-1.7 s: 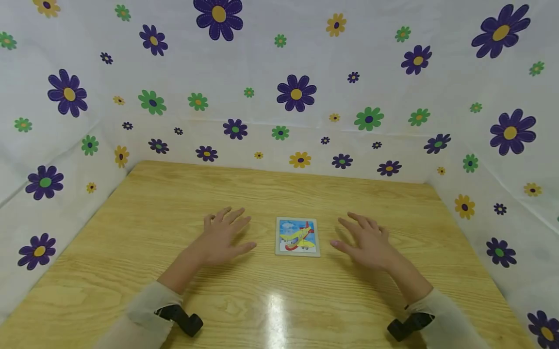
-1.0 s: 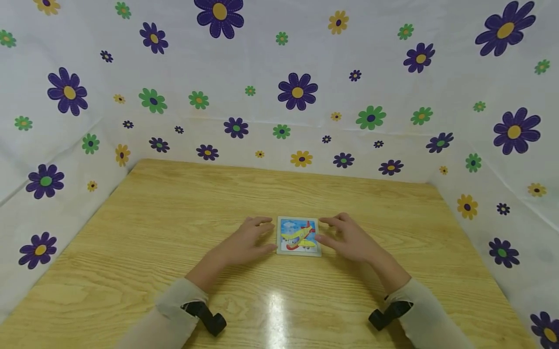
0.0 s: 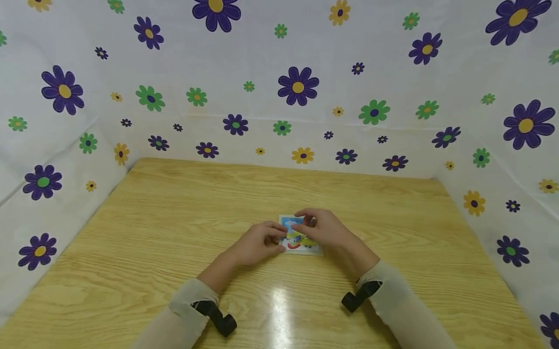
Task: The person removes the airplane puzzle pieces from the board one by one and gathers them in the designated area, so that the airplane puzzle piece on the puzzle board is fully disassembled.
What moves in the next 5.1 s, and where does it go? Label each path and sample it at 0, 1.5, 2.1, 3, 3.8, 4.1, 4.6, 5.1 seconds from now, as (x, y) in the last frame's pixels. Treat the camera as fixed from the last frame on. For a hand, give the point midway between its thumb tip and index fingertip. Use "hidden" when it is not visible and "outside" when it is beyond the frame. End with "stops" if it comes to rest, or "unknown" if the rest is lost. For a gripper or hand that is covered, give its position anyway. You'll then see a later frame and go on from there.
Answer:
blue puzzle piece with white cloud: (289, 223) (289, 223) (289, 222) (290, 221) (302, 223) (319, 220) (329, 220) (328, 223)
right hand: (294, 220) (290, 221) (288, 222) (289, 219) (308, 217) (321, 215) (328, 214) (329, 219)

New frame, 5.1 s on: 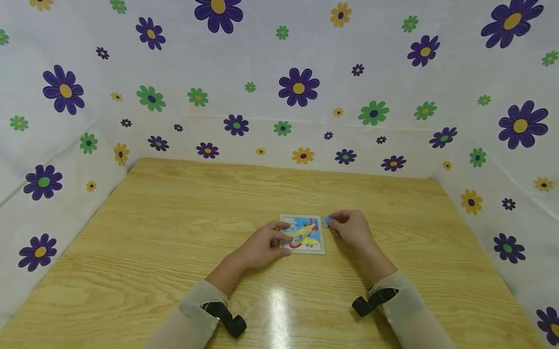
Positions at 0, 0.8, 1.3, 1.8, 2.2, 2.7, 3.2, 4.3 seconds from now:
blue sky puzzle piece: (302, 223) (302, 223) (302, 223) (302, 223) (299, 222) (300, 221) (308, 219) (344, 221)
right hand: (329, 219) (329, 215) (320, 216) (297, 220) (293, 222) (299, 216) (309, 216) (347, 216)

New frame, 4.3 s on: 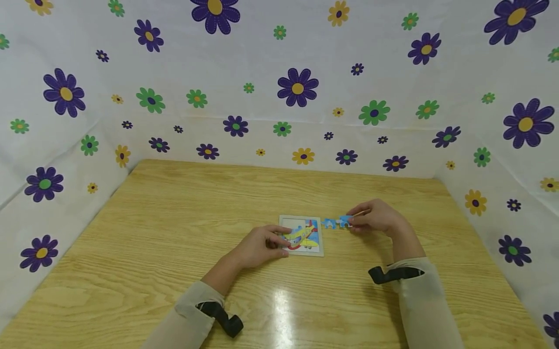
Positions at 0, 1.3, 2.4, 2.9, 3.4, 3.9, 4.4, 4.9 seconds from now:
puzzle piece with red and yellow airplane tail: (313, 225) (313, 225) hidden (314, 223) (315, 223) (321, 226) (336, 224) (352, 222)
right hand: (347, 217) (344, 220) (309, 226) (307, 227) (313, 219) (323, 218) (339, 216) (355, 214)

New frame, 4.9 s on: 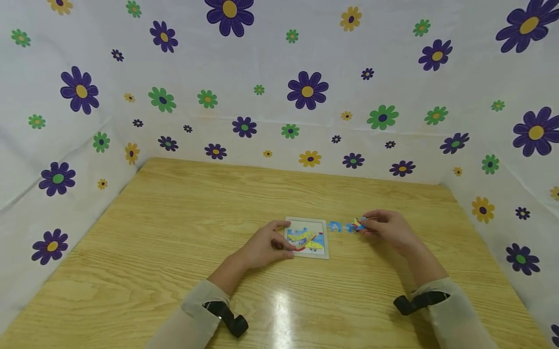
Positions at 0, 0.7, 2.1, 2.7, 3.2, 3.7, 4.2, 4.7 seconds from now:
puzzle piece with red and yellow airplane tail: (359, 225) (372, 227) hidden (375, 229) stops
right hand: (361, 217) (372, 222) (350, 224) (330, 223) (315, 225) (299, 231) (297, 231) (304, 228)

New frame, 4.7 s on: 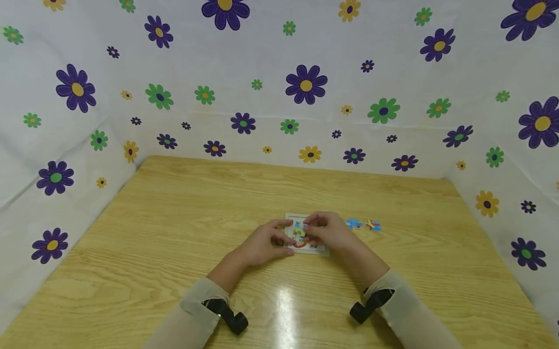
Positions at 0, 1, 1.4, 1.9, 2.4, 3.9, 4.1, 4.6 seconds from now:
puzzle piece with yellow wing tip: (299, 231) (331, 231) (334, 233) (334, 233) (333, 233) hidden hidden hidden
right hand: (304, 225) (333, 224) (337, 228) (336, 231) (336, 224) (307, 231) (307, 229) (315, 224)

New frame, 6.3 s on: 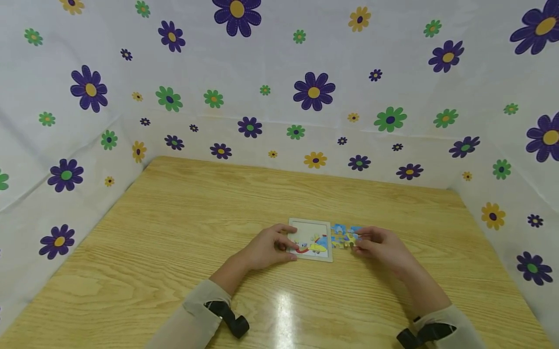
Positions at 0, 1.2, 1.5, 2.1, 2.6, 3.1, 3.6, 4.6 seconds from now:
right hand: (355, 235) (360, 238) (360, 239) (359, 238) (353, 235) (332, 236) (324, 236) (326, 235)

